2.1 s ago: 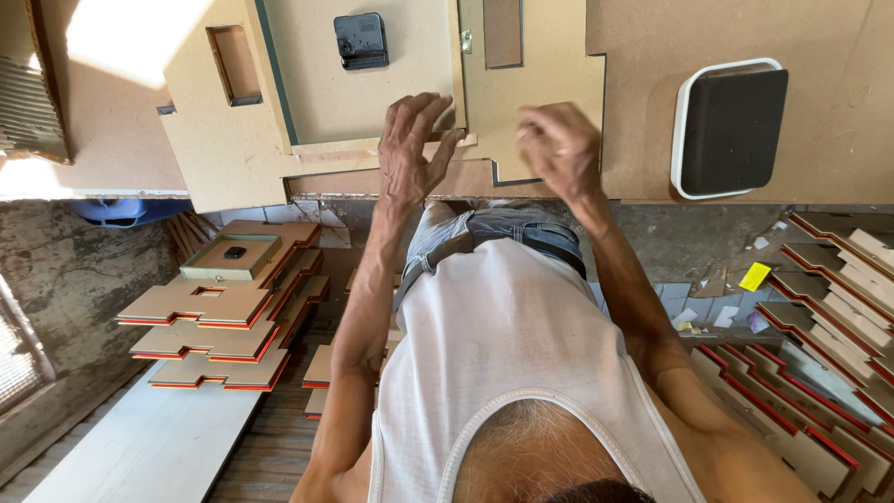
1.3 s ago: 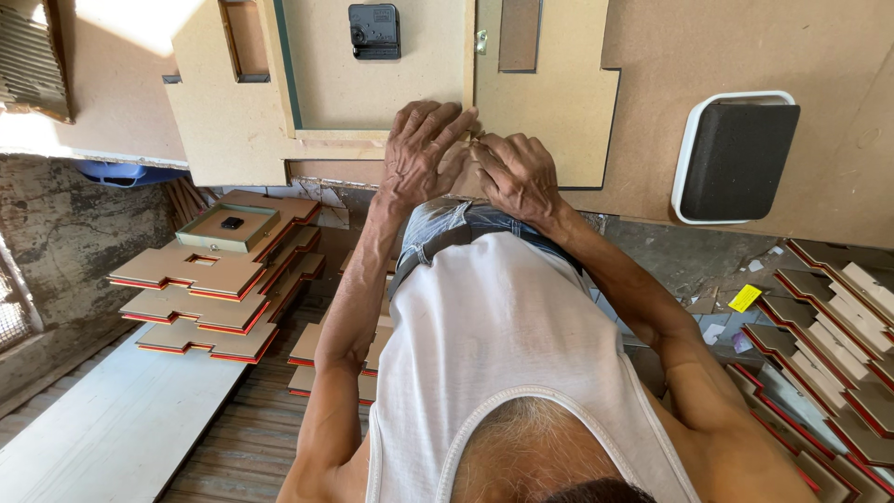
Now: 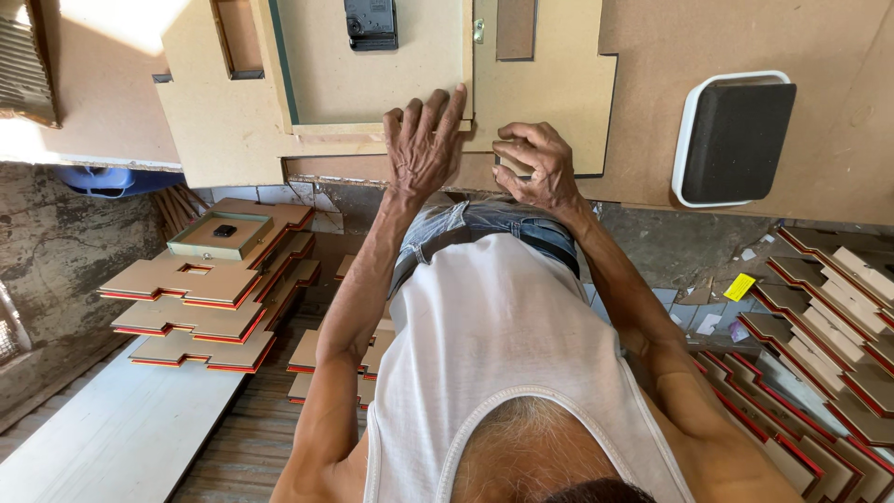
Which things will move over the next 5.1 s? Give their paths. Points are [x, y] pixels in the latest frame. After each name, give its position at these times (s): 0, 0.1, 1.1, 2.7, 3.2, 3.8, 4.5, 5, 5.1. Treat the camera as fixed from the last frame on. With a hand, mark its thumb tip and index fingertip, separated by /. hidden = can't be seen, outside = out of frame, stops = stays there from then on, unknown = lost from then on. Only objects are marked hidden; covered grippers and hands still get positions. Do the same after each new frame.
wooden clock case with black movement: [372, 28] [372, 28] [372, 28] outside outside stops
strip of brown paper tape: hidden hidden hidden hidden hidden hidden [597, 227] [654, 237] [657, 236]
left hand: [464, 131]/[458, 87] [467, 129]/[456, 84] [452, 99]/[445, 80] outside unknown
right hand: [496, 171]/[497, 147] [497, 170]/[498, 147] [459, 166]/[475, 108] [332, 114]/[379, 72] [457, 161]/[467, 136] [416, 206]/[430, 177] [603, 233]/[616, 209] [671, 239]/[676, 219] [669, 239]/[685, 219]

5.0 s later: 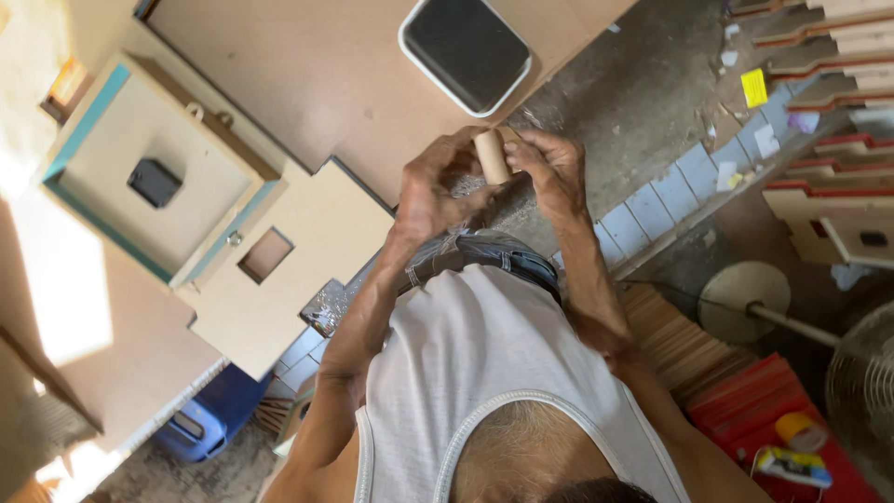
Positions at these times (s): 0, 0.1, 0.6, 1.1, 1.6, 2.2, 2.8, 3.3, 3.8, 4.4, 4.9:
strip of brown paper tape: [492, 156] [492, 154] [472, 36] [472, 27] [465, 40] [467, 29] [488, 36] [483, 35] [483, 31] [496, 36] [483, 18]
left hand: [495, 191]/[481, 130] [499, 187]/[481, 129] [463, 56]/[456, 47] [442, 47]/[413, 17] [510, 118]/[495, 51] [513, 116]/[510, 52] [510, 117]/[493, 16] [518, 128]/[507, 34] [524, 127]/[512, 37] [460, 49]/outside outside
right hand: [512, 144]/[503, 126] [514, 145]/[512, 119] [491, 72]/[493, 48] [489, 44]/[504, 17] [498, 81]/[520, 54] [529, 78]/[546, 61] [517, 62]/[531, 38] [522, 75]/[533, 49] [519, 77]/[536, 59] stops

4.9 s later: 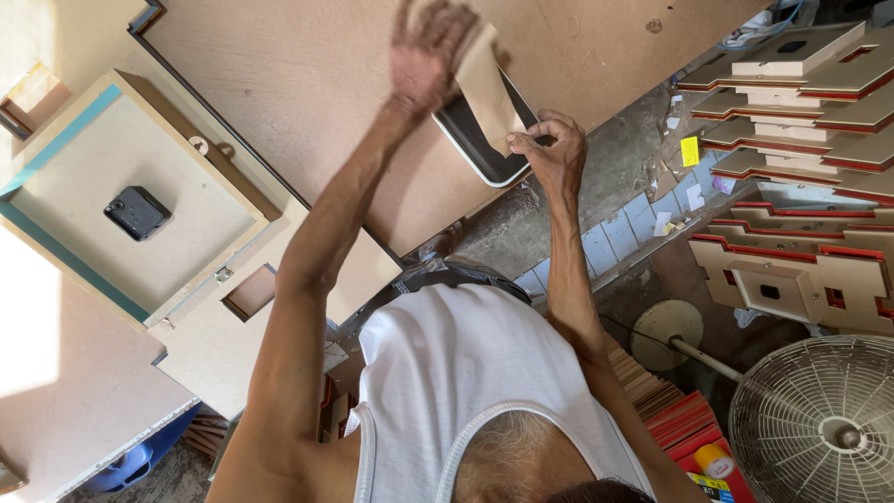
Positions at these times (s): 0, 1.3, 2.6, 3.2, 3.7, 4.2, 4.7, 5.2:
strip of brown paper tape: [486, 91] [485, 113] [477, 85] [463, 92] [465, 96] [466, 101] [477, 102] [517, 150]
left hand: [497, 50]/outside [461, 112]/[443, 97] [467, 63]/[431, 27] [512, 189]/[514, 121] [508, 196]/[503, 110] [524, 181]/[516, 117] [522, 182]/[513, 100] [520, 175]/[504, 83]
right hand: [511, 141]/[526, 138] [513, 134]/[523, 131] [506, 137]/[512, 135] [510, 139]/[517, 138] [514, 142]/[517, 139] [524, 148]/[534, 136] [513, 147]/[512, 147] [554, 202]/[552, 215]

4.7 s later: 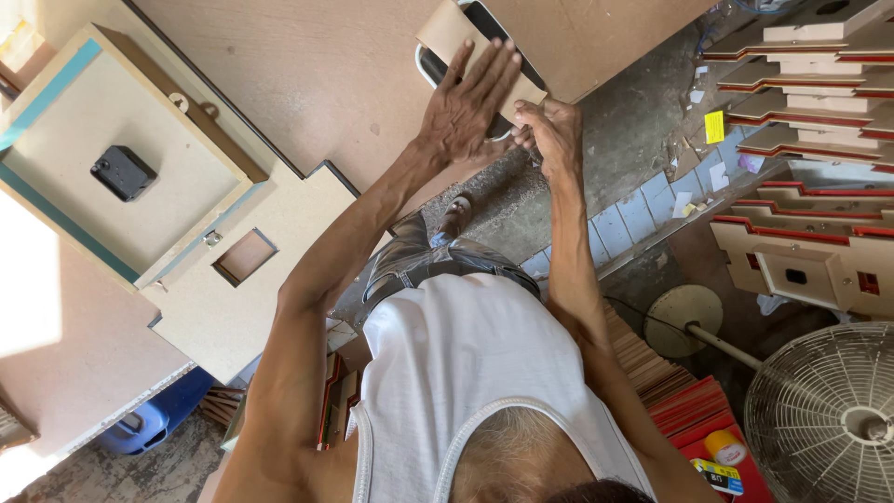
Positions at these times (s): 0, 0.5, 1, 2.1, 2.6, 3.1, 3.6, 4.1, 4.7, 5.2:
strip of brown paper tape: [478, 59] [521, 110] [537, 117] [315, 242] [259, 192] [262, 193] [267, 194] [275, 185] stops
left hand: [526, 146]/[517, 55] [523, 138]/[506, 35] [498, 163]/[500, 36] [247, 292]/[243, 292] [192, 246]/[180, 251] [185, 252]/[176, 254] [190, 253]/[183, 256] [196, 250]/[187, 254] [194, 249]/[183, 251] [192, 247]/[180, 249]
right hand: [517, 107]/[515, 108] [560, 168]/[558, 183] [578, 175]/[573, 184] [344, 218]/[355, 211] [299, 173]/[321, 164] [306, 165]/[331, 154] [307, 161]/[327, 151] [328, 146]/[342, 142] [323, 136]/[317, 109] [320, 137]/[328, 133]

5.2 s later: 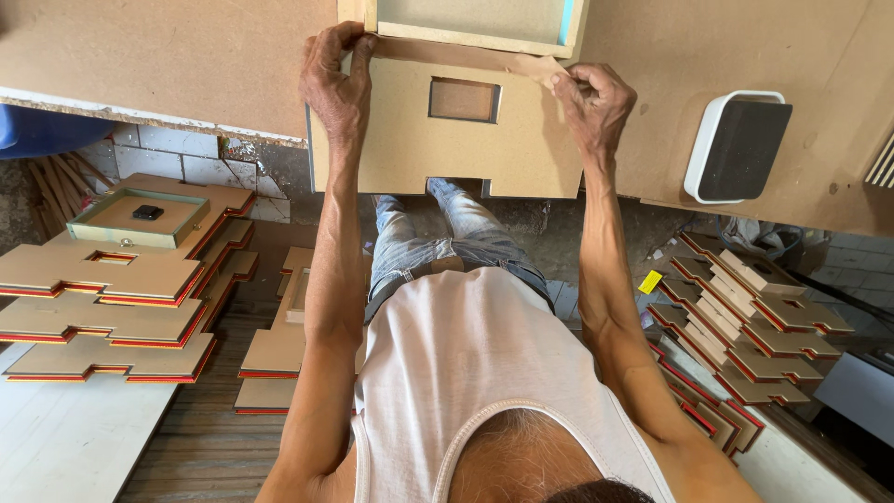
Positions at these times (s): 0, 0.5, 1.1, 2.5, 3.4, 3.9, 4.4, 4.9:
wooden clock case with black movement: [471, 17] [471, 17] [471, 17] [471, 17] [471, 17] [471, 17] outside outside
left hand: [370, 36]/[361, 27] [372, 32]/[364, 24] [371, 36]/[360, 22] [382, 38]/[370, 17] [387, 37]/[374, 15] [393, 39]/[367, 1] [393, 40]/[400, 0] [440, 105]/[445, 55]
right hand: [562, 71]/[568, 74] [561, 70]/[563, 79] [557, 63]/[568, 66] [562, 59]/[567, 64] [492, 49]/[508, 9] [567, 65]/[578, 39] [531, 44]/[537, 36] [453, 112]/[459, 62]

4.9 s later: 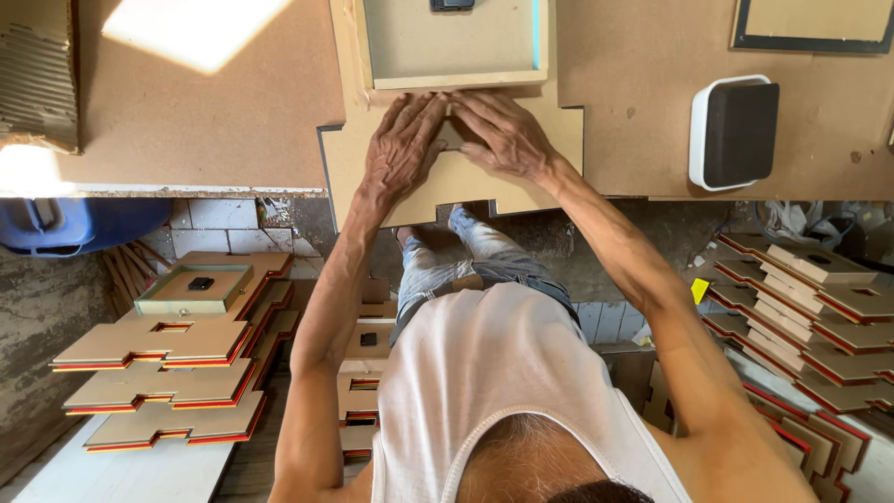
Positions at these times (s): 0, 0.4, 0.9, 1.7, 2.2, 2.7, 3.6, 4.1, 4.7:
wooden clock case with black movement: [451, 8] [451, 8] [451, 8] [446, 6] [447, 1] [442, 1] outside stops
strip of brown paper tape: [450, 92] [459, 95] [461, 94] [468, 90] stops
left hand: [443, 143]/[441, 100] [435, 144]/[397, 100] [476, 150]/[464, 106] [378, 102]/[370, 55] [375, 97]/[370, 71] [403, 105]/[377, 37] [517, 90]/[534, 40] [504, 89]/[528, 47] [521, 86]/[531, 41]
right hand: [456, 147]/[454, 104] [525, 146]/[534, 101] [522, 148]/[533, 109] [506, 129]/[509, 112] [510, 130]/[513, 109] [512, 126]/[517, 106] [541, 128]/[545, 116] [514, 108]/[516, 104] [540, 104]/[553, 81]

